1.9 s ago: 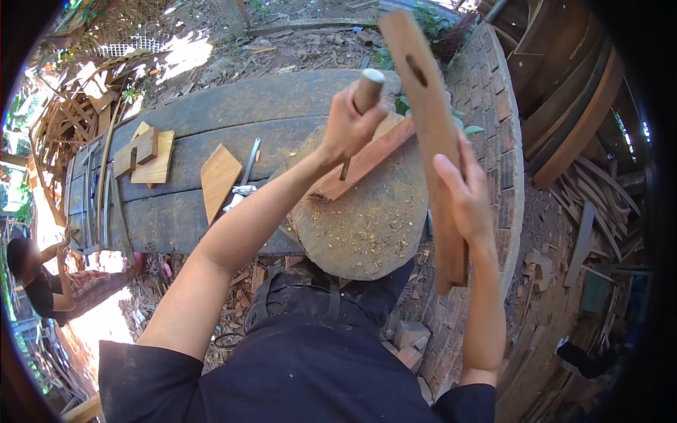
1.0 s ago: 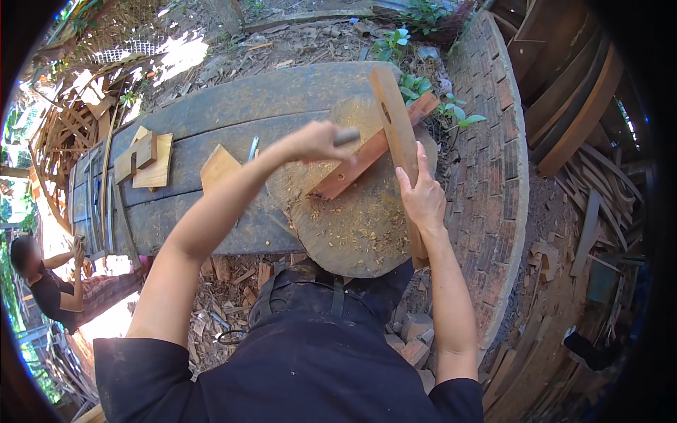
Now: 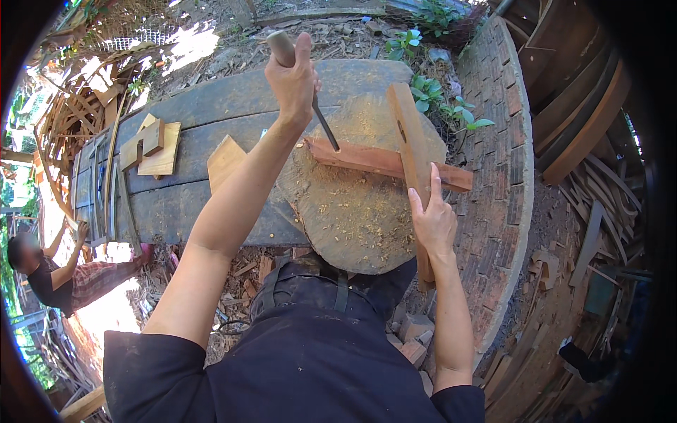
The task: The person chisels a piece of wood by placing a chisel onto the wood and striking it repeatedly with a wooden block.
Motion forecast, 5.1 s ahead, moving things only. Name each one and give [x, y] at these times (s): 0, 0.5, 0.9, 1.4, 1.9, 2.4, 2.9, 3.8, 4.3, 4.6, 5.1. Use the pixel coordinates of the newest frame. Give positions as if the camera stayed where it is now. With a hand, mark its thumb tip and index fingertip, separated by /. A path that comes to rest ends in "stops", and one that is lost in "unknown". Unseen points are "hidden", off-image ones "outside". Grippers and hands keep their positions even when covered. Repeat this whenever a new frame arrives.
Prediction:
wooden-handled chisel: [305, 93] [326, 94] [342, 103] [345, 106] [275, 141] [303, 89] [343, 92] [339, 95] [375, 112] [381, 109] [400, 99]
long brown wooden striking block with slot: [417, 178] [416, 180] [448, 138] [430, 115] [420, 172] [420, 176] [418, 175] [420, 173] [499, 103] [474, 115] [452, 162]
left hand: [307, 35]/[303, 53] [353, 75]/[324, 67] [369, 89]/[337, 71] [370, 101]/[342, 80] [241, 119]/[242, 125] [299, 37]/[297, 64] [380, 70]/[360, 89] [371, 75]/[355, 98] [408, 119]/[403, 112] [405, 119]/[406, 111] [428, 98]/[420, 97]
right hand: [413, 193]/[436, 164] [411, 195]/[434, 165] [442, 146]/[477, 98] [428, 147]/[448, 71] [417, 187]/[440, 159] [414, 191]/[437, 161] [414, 191]/[437, 161] [416, 191]/[439, 161] [485, 124]/[506, 76] [475, 128]/[497, 66] [455, 167]/[475, 146]

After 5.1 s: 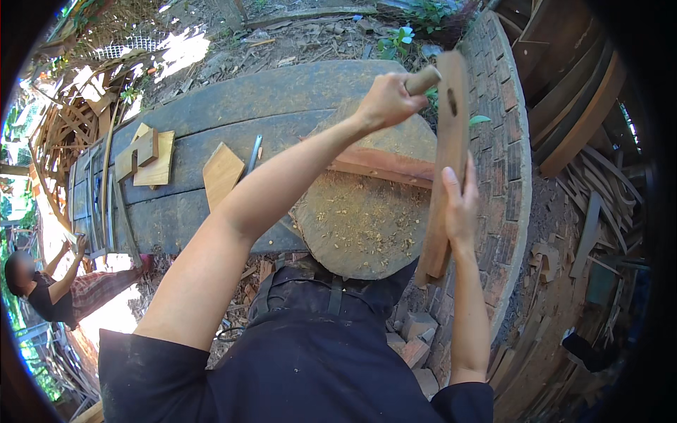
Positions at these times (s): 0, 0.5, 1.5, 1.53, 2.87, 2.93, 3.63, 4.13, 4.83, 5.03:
wooden-handled chisel: [394, 100] [358, 95] [292, 173] [293, 171] [371, 121] [372, 121] [385, 117] [377, 109] [355, 128] [333, 125]
long brown wooden striking block with slot: [450, 164] [431, 158] [433, 169] [429, 170] [443, 169] [461, 148] [461, 140] [433, 163] [430, 166] [427, 167]
left hand: [423, 99]/[414, 97] [393, 72]/[384, 78] [333, 189]/[326, 173] [338, 181]/[329, 166] [402, 122]/[388, 123] [403, 123]/[388, 125] [404, 127]/[397, 122] [410, 94]/[400, 94] [375, 84]/[365, 93] [369, 136]/[360, 126]
right hand: [452, 170]/[472, 147] [424, 169]/[447, 143] [427, 174]/[451, 148] [425, 175]/[448, 149] [445, 168]/[466, 142] [464, 161]/[484, 132] [468, 163]/[484, 116] [432, 164]/[447, 147] [423, 179]/[448, 152] [422, 179]/[446, 151]

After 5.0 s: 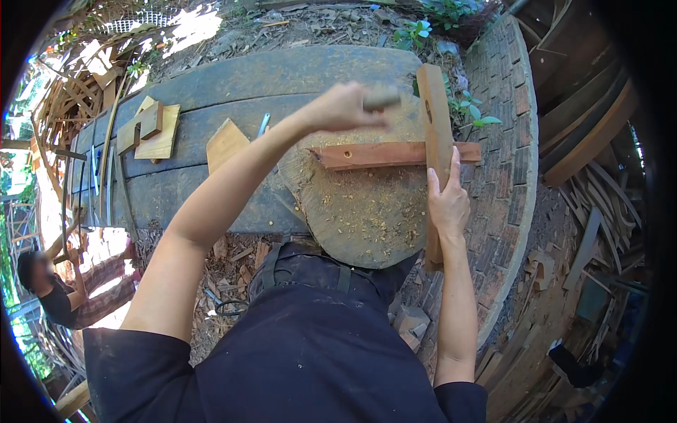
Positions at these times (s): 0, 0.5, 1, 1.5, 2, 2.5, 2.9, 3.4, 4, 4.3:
wooden-handled chisel: [349, 108] [315, 128] [331, 60] [339, 57] [363, 55] [408, 71] [403, 76] [398, 63] [308, 69] [331, 110]
long brown wooden striking block with slot: [439, 161] [444, 197] [437, 204] [437, 204] [438, 205] [444, 211] [477, 96] [474, 102] [411, 196] [413, 199]
reddish wooden beam with holes: [396, 154] [399, 172] [395, 166] [395, 166] [395, 166] [395, 166] [395, 166] [395, 166] [395, 166] [385, 167]
left hand: [385, 123]/[376, 112] [346, 149]/[364, 134] [360, 20]/[357, 36] [345, 9]/[338, 28] [386, 23]/[368, 33] [440, 63]/[419, 58] [426, 70]/[420, 59] [419, 59]/[409, 51] [331, 41]/[324, 44] [355, 135]/[371, 119]
right hand: [433, 172]/[459, 148] [442, 201]/[460, 178] [437, 215]/[457, 190] unknown

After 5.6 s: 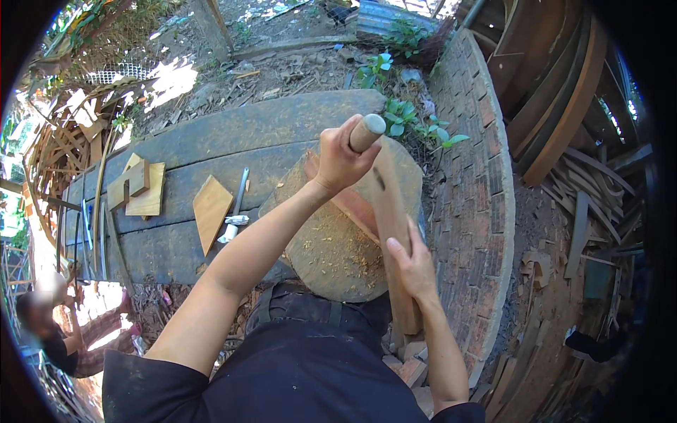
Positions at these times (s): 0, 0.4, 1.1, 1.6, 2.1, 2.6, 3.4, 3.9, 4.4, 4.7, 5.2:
wooden-handled chisel: [354, 146] [345, 125] [336, 112] [261, 156] [285, 169] [296, 120] [323, 123] [354, 131] [336, 122] [269, 144] [302, 162]
long brown wooden striking block with slot: [395, 235] [417, 147] [394, 216] [392, 225] [391, 233] [393, 228] [418, 202] [449, 167] [426, 166] [394, 224] [395, 227]
left hand: [379, 134]/[368, 127] [366, 121]/[361, 107] [356, 93]/[347, 97] [240, 133]/[239, 140] [310, 189]/[324, 169] [312, 74]/[303, 99] [345, 105]/[338, 114] [376, 128]/[372, 117] [355, 118]/[352, 113] [255, 114]/[251, 124] [318, 179]/[331, 165]
right hand: [395, 238]/[414, 210] [424, 177]/[442, 123] [394, 229]/[421, 198] unknown

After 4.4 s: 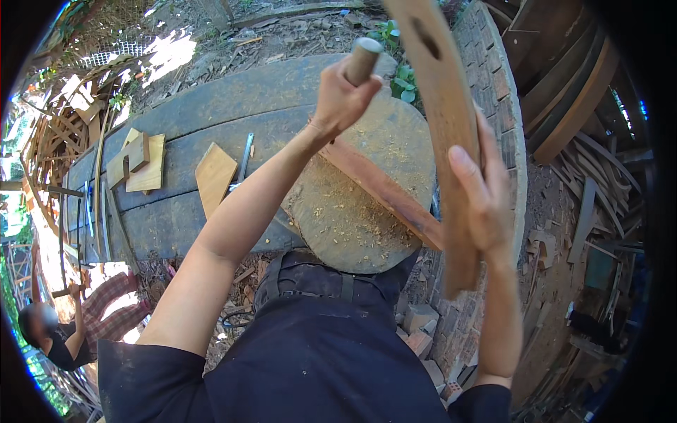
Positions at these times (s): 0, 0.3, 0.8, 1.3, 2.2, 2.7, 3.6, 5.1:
wooden-handled chisel: [351, 82] [276, 106] [312, 126] [282, 97] [296, 111] [285, 106] [268, 140] [358, 118]
long brown wooden striking block with slot: [453, 132] [410, 193] [410, 196] [409, 186] [411, 185] [340, 103] [425, 175] [489, 127]
left hand: [372, 78]/[368, 73] [261, 76]/[256, 86] [329, 143]/[343, 128] [325, 107]/[316, 100] [310, 93]/[296, 96] [308, 105]/[279, 88] [253, 123]/[252, 125] [390, 118]/[371, 120]
right hand: [452, 154]/[469, 111] [410, 205]/[433, 179] [408, 212]/[430, 188] [405, 194]/[427, 170] [408, 191]/[435, 160] [357, 179]/[360, 71] [419, 191]/[444, 163] [486, 146]/[512, 93]

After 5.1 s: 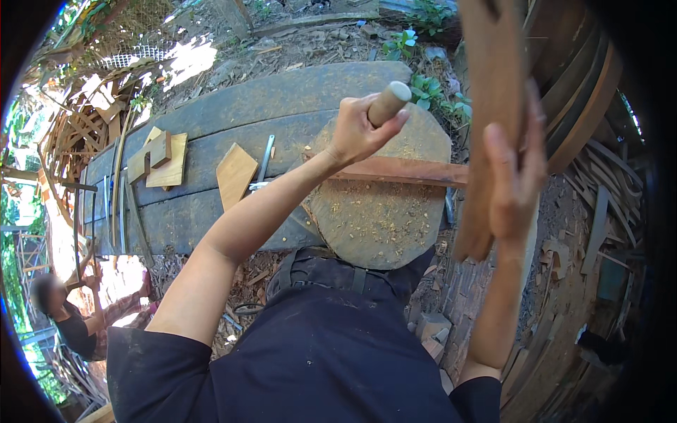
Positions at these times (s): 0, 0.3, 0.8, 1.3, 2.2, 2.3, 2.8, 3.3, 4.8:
wooden-handled chisel: [376, 116] [381, 123] [394, 110] [392, 115] [330, 147] [330, 153] [338, 93] [353, 89] [399, 99]
long brown wooden striking block with slot: [492, 116] [442, 121] [474, 147] [449, 184] [440, 186] [442, 187] [439, 178] [439, 176] [460, 160]
left hand: [404, 115]/[387, 119] [407, 123]/[398, 118] [419, 104]/[408, 102] [424, 115]/[411, 113] [359, 185]/[357, 163] [357, 185]/[357, 166] [381, 87]/[364, 95] [385, 59]/[366, 80] [423, 96]/[412, 95]
right hand: [489, 131]/[512, 86] [447, 145]/[461, 80] [472, 161]/[489, 128] [445, 195]/[465, 177] [434, 203]/[457, 183] [436, 199]/[461, 178] [434, 185]/[457, 163] [434, 187]/[457, 165] [460, 154]/[477, 136]

